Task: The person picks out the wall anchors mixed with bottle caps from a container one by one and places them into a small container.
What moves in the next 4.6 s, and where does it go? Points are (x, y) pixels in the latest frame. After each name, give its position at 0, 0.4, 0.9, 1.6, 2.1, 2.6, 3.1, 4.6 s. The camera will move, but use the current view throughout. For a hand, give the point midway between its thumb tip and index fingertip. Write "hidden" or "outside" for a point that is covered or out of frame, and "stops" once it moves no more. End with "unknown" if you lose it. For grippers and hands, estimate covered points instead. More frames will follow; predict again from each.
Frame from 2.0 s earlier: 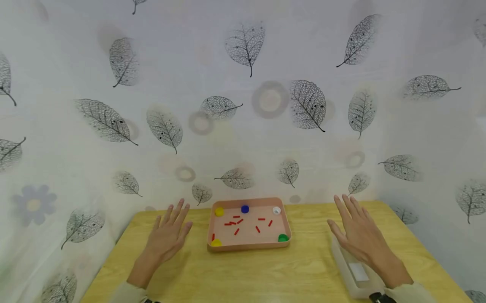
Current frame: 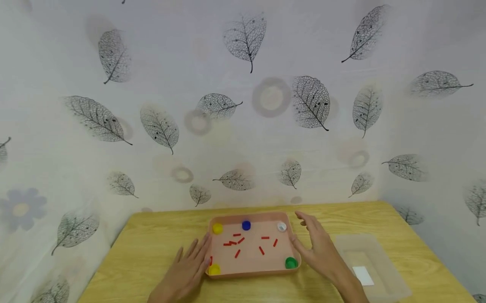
pink plastic tray: (253, 245) (254, 252) (257, 261) stops
red wall anchor: (276, 242) (276, 242) (276, 242) (276, 265) (277, 260) (278, 258) (280, 258) (336, 243)
right hand: (292, 225) (285, 232) (283, 246) (282, 260) (282, 260) (282, 261) (283, 261) (337, 248)

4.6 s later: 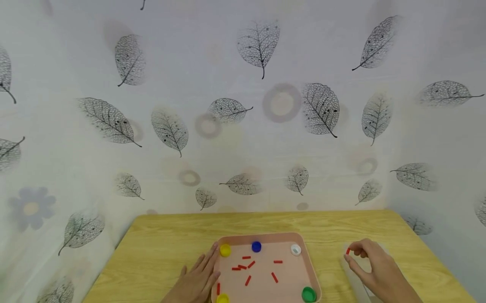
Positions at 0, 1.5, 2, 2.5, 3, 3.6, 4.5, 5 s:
red wall anchor: (348, 251) (370, 251) (358, 260) stops
right hand: (347, 257) (369, 255) (368, 255) (359, 253) (341, 254) (313, 255) (286, 268) (280, 276)

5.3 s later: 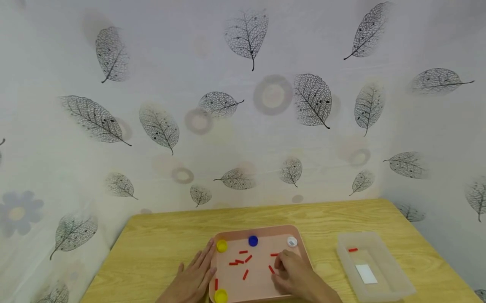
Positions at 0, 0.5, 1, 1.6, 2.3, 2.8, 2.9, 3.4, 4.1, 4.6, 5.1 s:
red wall anchor: (272, 269) (270, 271) (270, 271) (272, 269) (282, 262) (296, 255) (300, 252) (319, 244) (343, 239) (352, 241) (354, 244)
right hand: (275, 273) (274, 274) (274, 276) (277, 274) (288, 266) (301, 260) (305, 259) (324, 251) (346, 246) (355, 247) (360, 250)

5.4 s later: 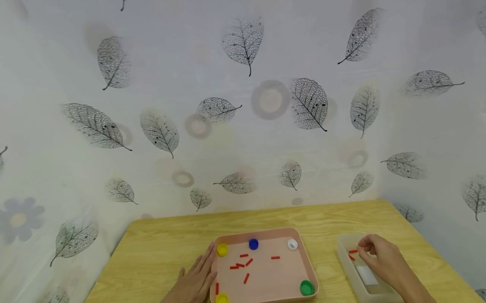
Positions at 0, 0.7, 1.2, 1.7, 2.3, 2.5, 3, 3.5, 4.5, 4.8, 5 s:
right hand: (359, 250) (343, 246) (330, 249) (315, 254) (296, 262) (290, 263) (283, 261) (281, 259) (278, 261) (279, 263) (279, 265)

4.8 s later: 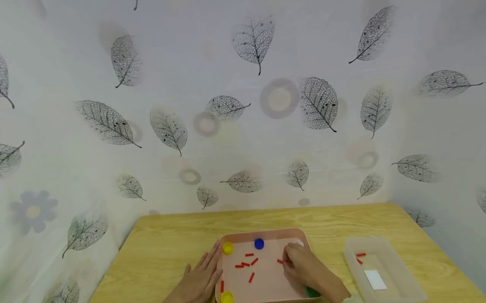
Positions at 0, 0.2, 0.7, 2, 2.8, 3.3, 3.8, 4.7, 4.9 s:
red wall anchor: (280, 262) (281, 263) (282, 263) (316, 254) (346, 246) (356, 247) (364, 247) hidden hidden
right hand: (284, 263) (285, 265) (288, 267) (321, 261) (349, 253) (360, 255) (369, 255) (366, 253) (360, 253)

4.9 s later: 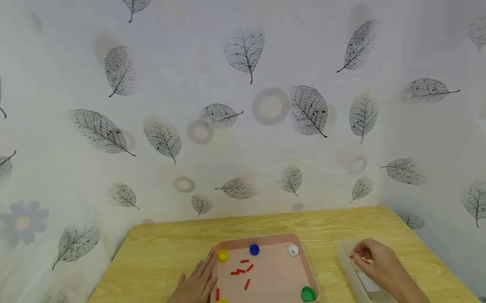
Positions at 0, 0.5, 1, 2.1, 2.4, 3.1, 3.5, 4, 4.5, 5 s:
red wall anchor: (247, 284) (247, 284) (247, 284) (247, 284) (247, 284) (247, 284) (247, 285) (246, 284) (251, 283) (261, 279)
right hand: (353, 256) (337, 257) (316, 264) (278, 277) (268, 280) (250, 282) (245, 284) (248, 286) (253, 288) (265, 284)

